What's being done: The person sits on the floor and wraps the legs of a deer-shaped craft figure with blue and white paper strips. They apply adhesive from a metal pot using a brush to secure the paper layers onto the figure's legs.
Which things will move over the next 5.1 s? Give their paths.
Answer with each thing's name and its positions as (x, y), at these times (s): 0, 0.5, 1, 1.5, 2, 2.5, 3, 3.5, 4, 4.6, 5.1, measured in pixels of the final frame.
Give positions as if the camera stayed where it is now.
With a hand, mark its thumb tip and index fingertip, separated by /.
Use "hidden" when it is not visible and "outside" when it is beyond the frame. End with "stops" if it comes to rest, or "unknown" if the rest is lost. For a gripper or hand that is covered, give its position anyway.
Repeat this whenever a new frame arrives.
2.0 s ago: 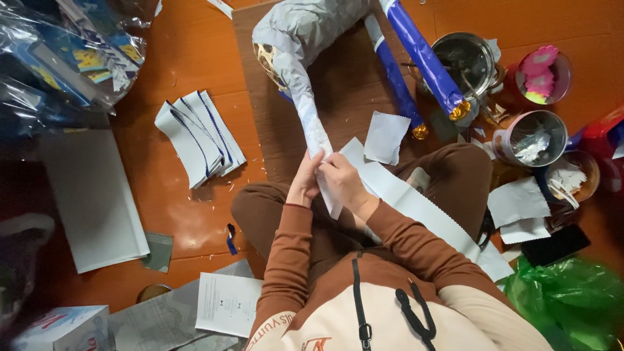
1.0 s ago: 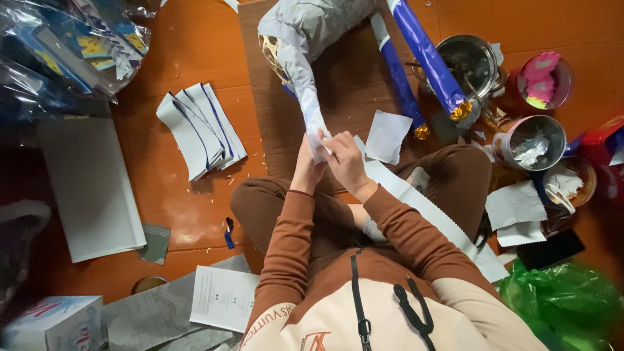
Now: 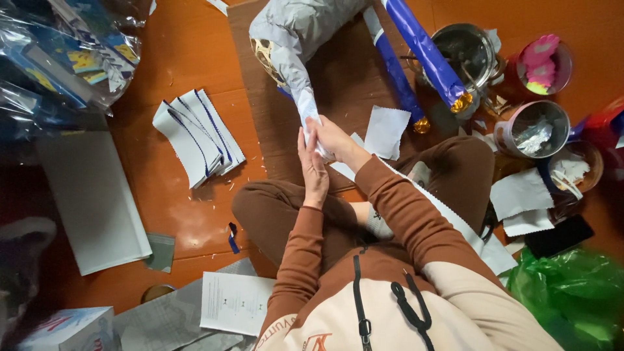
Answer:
white-backed gold foil square: (386, 132) (386, 132) (386, 132) (386, 132) (377, 122) (328, 167) (326, 169) (308, 158) (312, 160) (323, 150) (335, 149)
left hand: (317, 155)/(315, 131) (317, 127)/(298, 118) (323, 123)/(321, 124) (328, 128)/(323, 123) (321, 123)/(319, 128) (281, 129)/(284, 126) (309, 153)/(320, 152) (305, 153)/(323, 149) (298, 153)/(320, 147) (325, 153)/(319, 148) (326, 134)/(309, 124)
right hand: (302, 118)/(302, 124) (309, 113)/(306, 123) (290, 112)/(313, 87) (319, 127)/(321, 101) (388, 128)/(391, 129) (338, 159)/(337, 154) (346, 147)/(344, 130) (314, 154)/(307, 145) (326, 172)/(328, 166) (319, 141)/(327, 126) (320, 138)/(327, 114)

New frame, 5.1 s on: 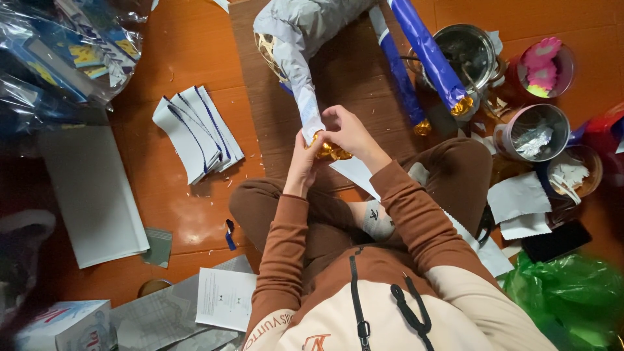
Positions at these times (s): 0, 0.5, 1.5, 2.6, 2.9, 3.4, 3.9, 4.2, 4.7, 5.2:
deer-shaped woven craft figure: (314, 18) (316, 18) (315, 20) (313, 19) (310, 16) outside (318, 18) (326, 18) (323, 23) (308, 34)
white-backed gold foil square: (331, 148) (333, 148) (331, 150) (327, 151) (322, 148) (317, 145) (284, 180) (290, 178) (306, 179) (310, 177)
blue and white paper strip: (357, 174) (357, 174) (357, 174) (357, 174) (357, 174) (427, 203) (448, 161) (464, 111) (497, 132) (394, 110)
left hand: (323, 133)/(307, 123) (331, 133)/(310, 118) (336, 139)/(317, 125) (338, 138)/(325, 131) (335, 135)/(321, 127) (324, 129)/(314, 127) (289, 164)/(282, 166) (296, 164)/(296, 167) (315, 167)/(307, 163) (310, 153)/(307, 153)
right hand: (317, 137)/(324, 113) (329, 134)/(338, 118) (330, 144)/(336, 147) (363, 120)/(353, 111) (330, 124)/(330, 102) (360, 151)/(365, 138) (396, 102)/(395, 91) (454, 53)/(454, 49) (422, 72)/(419, 73) (401, 112)/(387, 91)

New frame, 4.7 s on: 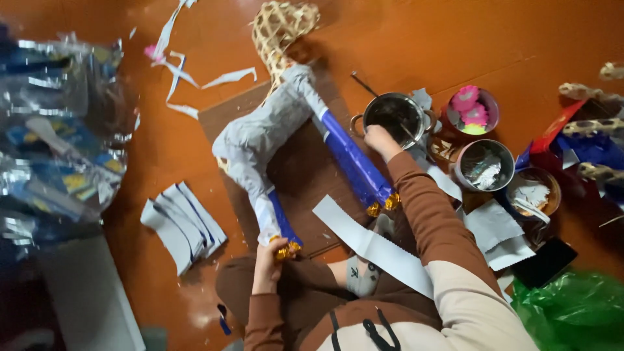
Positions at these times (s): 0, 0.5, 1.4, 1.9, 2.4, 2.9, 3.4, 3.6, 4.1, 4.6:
deer-shaped woven craft figure: (268, 123) (259, 132) (263, 135) (263, 135) (257, 141) (263, 133) (260, 135) (260, 135) (262, 132) (264, 123)
blue and white paper strip: (439, 177) (341, 186) (327, 209) (336, 208) (332, 209) (333, 203) (331, 202) (334, 202) (279, 236) (294, 178)
left hand: (287, 240)/(281, 237) (280, 229)/(280, 227) (264, 240)/(264, 244) (271, 235)/(270, 240) (292, 245)/(260, 229) (287, 234)/(270, 224) (273, 234)/(278, 224) (261, 234)/(283, 227) (240, 255)/(210, 254) (305, 216)/(292, 194)
right hand: (367, 136)/(366, 136) (336, 189)/(321, 174) (301, 235)/(305, 241) (304, 231)/(312, 216) (301, 231)/(308, 218) (294, 231)/(298, 239) (272, 233)/(284, 211) (262, 234)/(283, 213) (265, 229)/(270, 225) (281, 227)/(288, 218)

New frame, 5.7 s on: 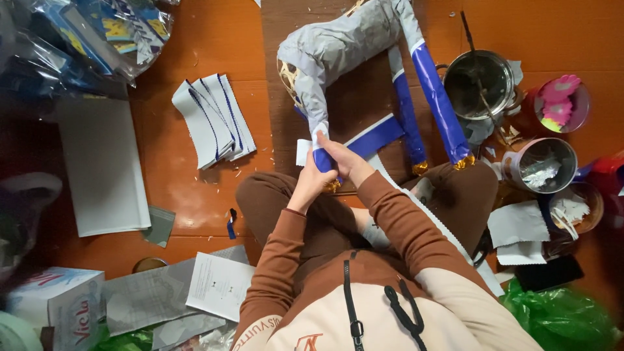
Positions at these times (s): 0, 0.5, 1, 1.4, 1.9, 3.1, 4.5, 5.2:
deer-shaped woven craft figure: (346, 44) (344, 41) (332, 37) (336, 42) (343, 43) (336, 41) (330, 37) (341, 34)
blue and white paper strip: (359, 144) (305, 140) (295, 153) (289, 154) (361, 123) (302, 140) (299, 127) (319, 135)
long thin glue brush: (489, 112) (489, 112) (489, 112) (489, 112) (489, 112) (489, 112) (489, 112) (497, 97)
left hand: (343, 172)/(318, 144) (286, 136)/(244, 125) (297, 178)/(293, 189) (274, 142)/(277, 146) (362, 144)/(352, 104) (290, 132)/(252, 120) (289, 106)/(262, 92) (308, 91)/(284, 68)
right hand: (315, 133)/(311, 146) (314, 130)/(307, 150) (307, 130)/(301, 146) (300, 129)/(298, 140) (320, 147)/(321, 141) (304, 111)/(302, 115) (284, 73)/(297, 87) (480, 103)/(480, 101)

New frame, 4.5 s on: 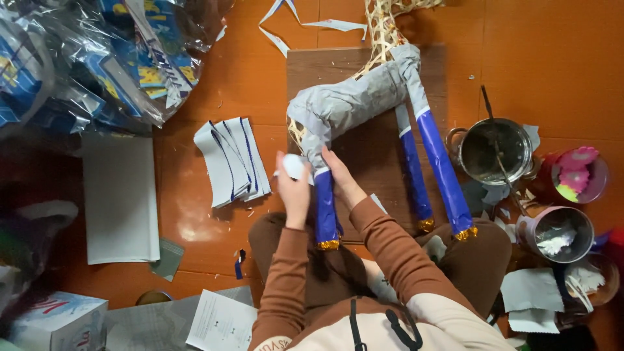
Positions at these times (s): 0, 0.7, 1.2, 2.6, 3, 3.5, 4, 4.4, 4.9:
blue and white paper strip: (317, 187) (337, 193) (338, 196) (323, 189) (328, 194) (332, 200) (334, 192) (333, 199) (328, 204)
long thin glue brush: (506, 177) (513, 169) (482, 169) (327, 148) (452, 151) (485, 176) stops
left hand: (309, 165)/(283, 150) (328, 150)/(307, 129) (321, 143)/(316, 128) (278, 140)/(296, 131) (280, 143)/(298, 124) (279, 145)/(310, 127) (325, 156)/(333, 142) (337, 149)/(336, 143) (305, 157)/(304, 146)
right hand: (309, 140)/(318, 145) (498, 172)/(498, 170) (494, 200)/(489, 191) (360, 173)/(351, 167) (456, 183)/(450, 172) (341, 187)/(349, 158) (329, 146)/(325, 147) (333, 152)/(317, 169) (318, 150)/(321, 135)

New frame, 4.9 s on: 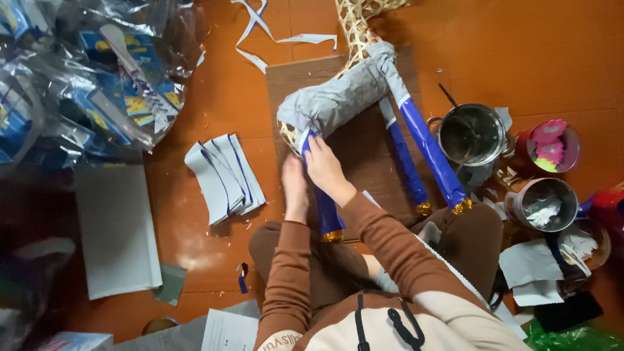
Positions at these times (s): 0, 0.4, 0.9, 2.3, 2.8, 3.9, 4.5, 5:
deer-shaped woven craft figure: (339, 98) (332, 92) (331, 100) (258, 81) (254, 91) stops
blue and white paper strip: (325, 200) (329, 210) (320, 187) (317, 173) (314, 168) stops
blue and white paper strip: (439, 260) (439, 260) (439, 260) (439, 260) (400, 230) (437, 265) (417, 255) (396, 264)
left hand: (297, 157)/(295, 147) (321, 174)/(312, 163) (313, 219)/(306, 211) (265, 223)/(247, 202) (380, 253)/(379, 225) (373, 234)/(398, 216) (400, 249)/(401, 240) (386, 233)/(383, 237)
right hand: (309, 149)/(310, 135) (288, 145)/(309, 120) (310, 157)/(322, 137) (340, 209)/(337, 183) (400, 248)/(397, 224) (412, 247)/(405, 247) (402, 238)/(403, 245) (400, 249)/(394, 242)

